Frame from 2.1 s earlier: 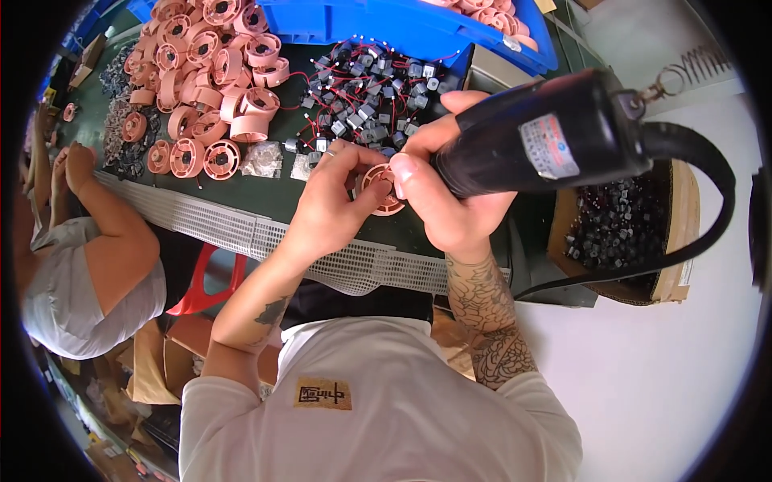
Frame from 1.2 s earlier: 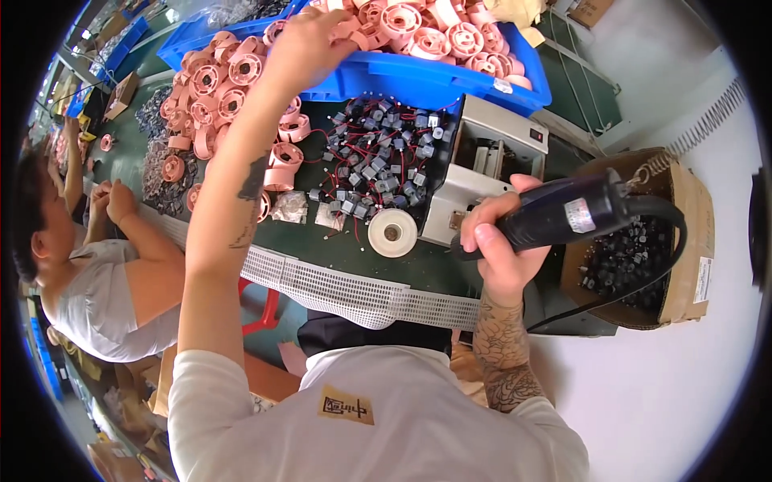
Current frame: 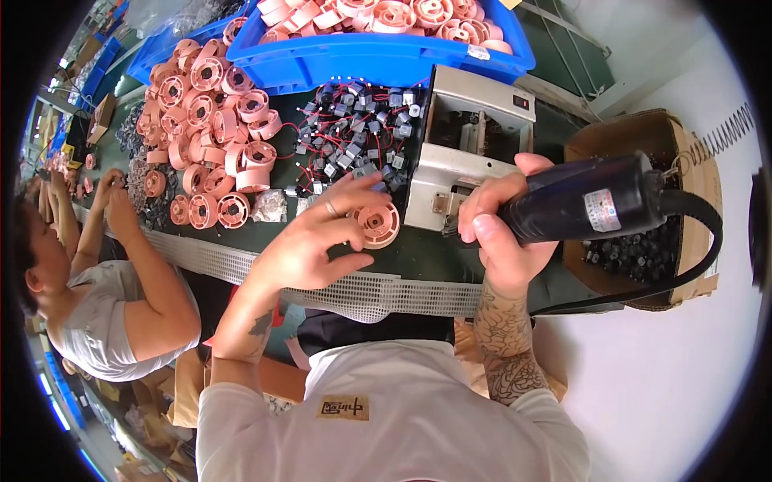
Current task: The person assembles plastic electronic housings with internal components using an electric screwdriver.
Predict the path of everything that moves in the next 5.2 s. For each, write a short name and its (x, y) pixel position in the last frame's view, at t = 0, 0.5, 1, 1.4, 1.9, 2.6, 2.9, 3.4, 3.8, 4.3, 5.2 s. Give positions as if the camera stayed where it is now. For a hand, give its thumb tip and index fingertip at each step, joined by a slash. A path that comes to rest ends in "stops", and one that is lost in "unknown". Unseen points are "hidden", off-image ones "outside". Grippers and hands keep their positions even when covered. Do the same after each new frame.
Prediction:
black electric screwdriver: (569, 201) (570, 194) (588, 216) (583, 207) (577, 211) (488, 155) (473, 170) (564, 189) (546, 188) (568, 197) (564, 192)
round pink plastic housing: (375, 223) (372, 225) (373, 224) (374, 222) (369, 223) (361, 226) (358, 227) (176, 99) hidden hidden hidden
round pink plastic housing: hidden hidden hidden hidden hidden hidden hidden hidden (303, 12) (347, 133) (371, 225)
small motor with red wires: hidden (332, 114) (372, 221) (374, 219) (375, 220) (373, 222) hidden hidden hidden hidden hidden
left hand: (368, 253)/(355, 245) (328, 104)/(326, 96) (368, 213)/(368, 204) (368, 215)/(358, 190) (371, 215)/(372, 197) (374, 214)/(374, 196) (372, 217)/(361, 193) (174, 88)/(169, 91) (309, 14)/outside (330, 122)/(335, 108) (346, 135)/(347, 123)
right hand: (477, 217)/(520, 147) (478, 209)/(518, 143) (503, 215)/(550, 149) (488, 205)/(535, 151) (437, 217)/(483, 140) (369, 204)/(396, 131) (363, 208)/(384, 149) (493, 200)/(526, 132) (460, 209)/(497, 146) (466, 217)/(510, 149) (470, 211)/(505, 140)

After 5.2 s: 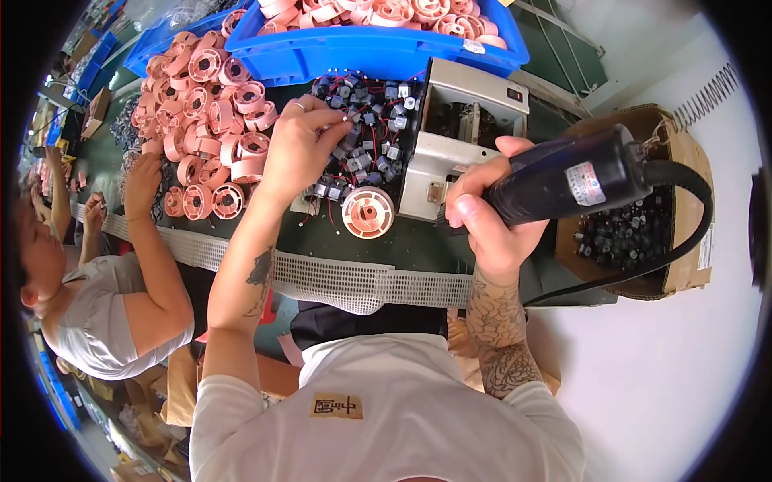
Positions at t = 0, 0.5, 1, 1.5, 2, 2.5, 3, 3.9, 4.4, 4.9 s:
black electric screwdriver: (557, 180) (570, 181) (583, 199) (568, 190) (518, 154) (493, 158) (544, 175) (547, 170) (533, 168) (518, 161)
round pink plastic housing: (368, 212) (370, 213) (368, 211) (369, 212) (365, 214) (365, 214) (361, 214) (280, 136) (169, 62) hidden
small motor with red wires: (340, 124) (371, 216) (370, 210) (371, 211) (371, 213) (372, 213) (367, 212) (291, 136) hidden hidden
left hand: (341, 126)/(343, 115) (368, 203)/(363, 192) (369, 203)/(363, 183) (370, 206)/(369, 188) (376, 206)/(374, 186) (374, 207)/(376, 188) (368, 213)/(358, 173) (253, 120)/(295, 110) (159, 49)/(155, 54) outside
right hand: (465, 198)/(500, 130) (476, 199)/(512, 128) (487, 192)/(531, 137) (471, 206)/(508, 141) (410, 203)/(445, 118) (374, 197)/(398, 125) (451, 187)/(498, 96) (451, 195)/(497, 116) (440, 195)/(482, 122) (431, 191)/(451, 150)

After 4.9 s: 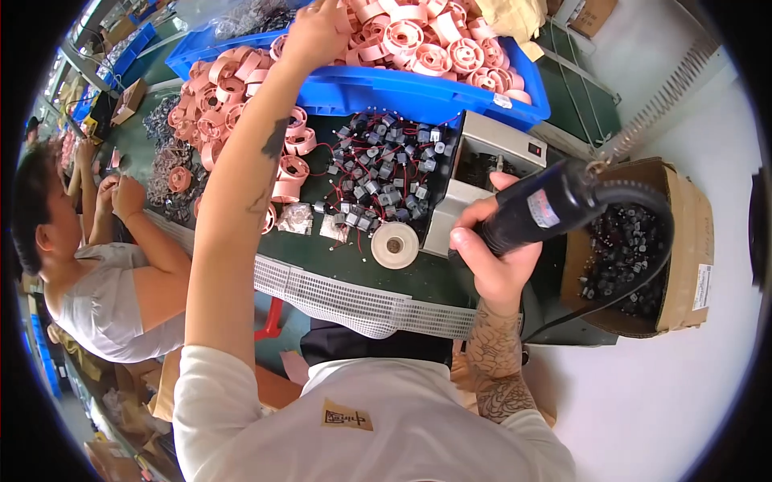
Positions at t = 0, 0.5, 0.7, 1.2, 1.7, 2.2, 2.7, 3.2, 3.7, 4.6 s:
black electric screwdriver: (531, 210) (561, 217) (565, 219) (557, 209) (566, 212) (577, 216) (580, 241) (578, 235) (542, 204) (477, 190)
round pink plastic housing: (341, 18) (374, 169) (399, 242) (399, 243) (399, 243) (398, 242) (397, 243) (394, 243) (393, 242) (390, 253)
small motor with red wires: hidden hidden hidden (375, 133) (363, 193) (380, 218) (395, 241) (394, 243) (393, 242) hidden
left hand: (344, 25)/outside (373, 194)/(386, 148) (401, 274)/(408, 222) (371, 147)/(376, 138) (380, 198)/(371, 196) (388, 228)/(373, 229) (392, 258)/(416, 214) (395, 234)/(392, 219) (398, 234)/(397, 216) (388, 237)/(388, 221)
right hand: (455, 230)/(474, 196) (473, 234)/(515, 176) (481, 234)/(527, 170) (477, 228)/(516, 169) (482, 230)/(525, 168) (490, 234)/(532, 170) (501, 234)/(547, 190) (475, 251)/(517, 184) (426, 231)/(470, 152) (387, 234)/(414, 177)

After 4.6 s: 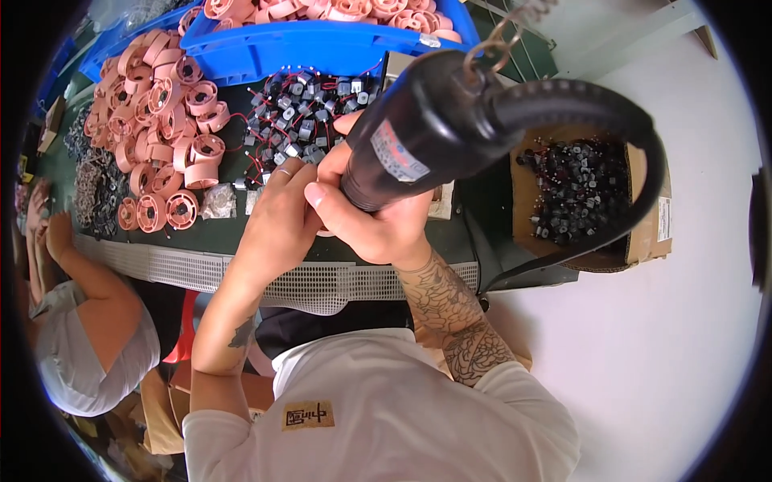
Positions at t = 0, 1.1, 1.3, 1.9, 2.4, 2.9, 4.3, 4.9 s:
black electric screwdriver: (416, 130) (526, 176) (521, 172) (515, 168) (514, 165) (520, 162) (519, 156) (530, 158)
round pink plastic housing: (326, 219) (159, 126) (160, 131) (132, 105) hidden hidden hidden hidden
round pink plastic housing: hidden hidden hidden hidden hidden (291, 55) (327, 208) (327, 208)
left hand: (321, 203)/(318, 184) (140, 133)/(155, 117) (131, 144)/(154, 117) (146, 99)/(140, 106) (174, 32)/(160, 15) (307, 62)/(309, 37) (293, 156)/(273, 162) (304, 169)/(300, 159)
right hand: (317, 197)/(339, 125) (440, 192)/(489, 116) (444, 183)/(482, 112) (446, 181)/(482, 112) (433, 184)/(469, 117) (432, 179)/(473, 118) (430, 185)/(468, 117) (433, 182)/(467, 133)

